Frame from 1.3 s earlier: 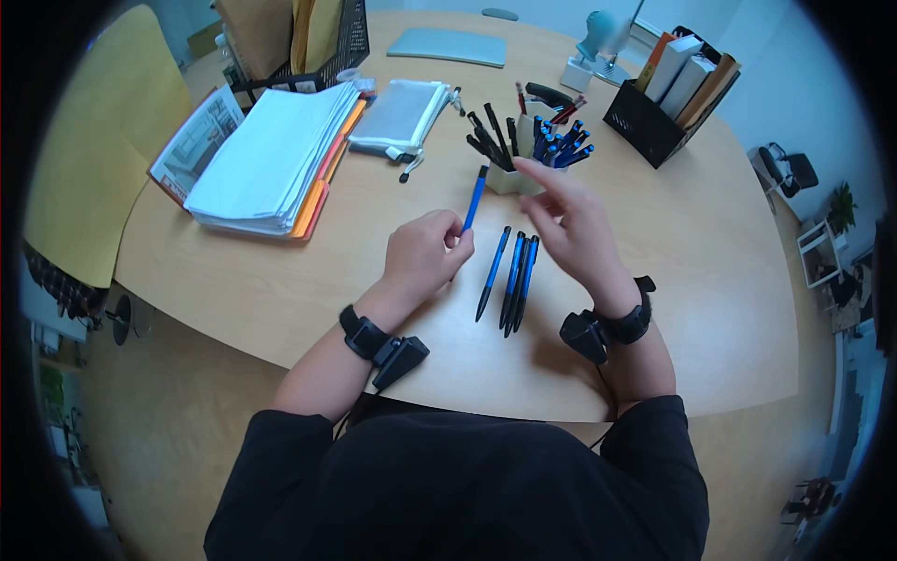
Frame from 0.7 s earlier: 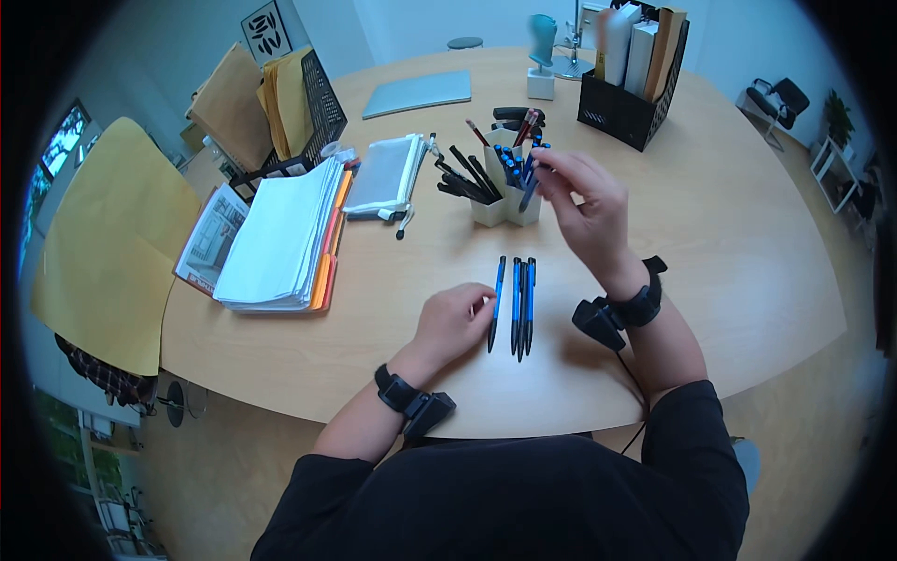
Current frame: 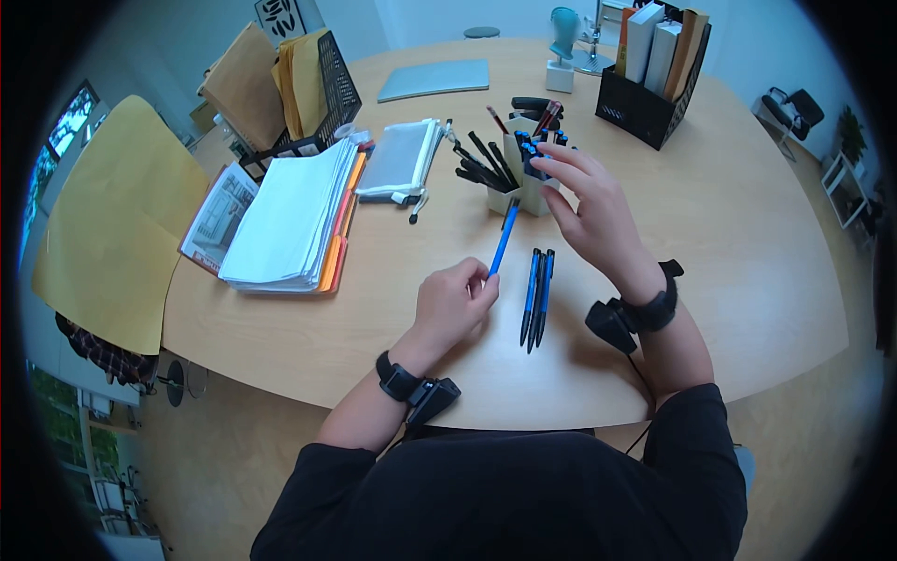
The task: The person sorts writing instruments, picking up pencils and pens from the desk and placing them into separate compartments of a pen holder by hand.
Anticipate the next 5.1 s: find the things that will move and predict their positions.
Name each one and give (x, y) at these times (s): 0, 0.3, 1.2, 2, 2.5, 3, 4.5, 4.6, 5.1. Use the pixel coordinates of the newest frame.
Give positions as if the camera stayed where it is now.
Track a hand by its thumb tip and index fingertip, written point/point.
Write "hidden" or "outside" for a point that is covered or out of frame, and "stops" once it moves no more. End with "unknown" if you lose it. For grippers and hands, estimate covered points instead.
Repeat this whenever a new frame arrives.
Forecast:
blue ballpoint pen: (500, 248) (516, 236) hidden hidden hidden hidden hidden hidden hidden
blue ballpoint pen: (530, 296) (530, 296) (487, 277) (571, 177) (565, 160) hidden hidden hidden hidden
black ballpoint pen: (537, 303) (537, 303) (537, 303) (537, 303) (526, 286) (501, 259) hidden hidden hidden
blue ballpoint pen: (545, 296) (545, 296) (545, 296) (545, 296) (545, 296) (545, 296) (515, 289) (514, 288) (509, 246)
left hand: (494, 283)/(483, 287) (497, 277)/(491, 263) (506, 309)/(494, 306) (509, 290)/(500, 247) (527, 321)/(521, 316) (498, 287)/(491, 272) (498, 299)/(494, 298) (495, 300)/(492, 299) (492, 279)/(483, 275)
right hand: (550, 189)/(542, 158) (521, 215)/(506, 193) (545, 183)/(547, 143) (565, 165)/(558, 145) (577, 151)/(578, 125) (555, 167)/(558, 131) (558, 172)/(549, 155) (556, 180)/(544, 165) (505, 242)/(484, 232)

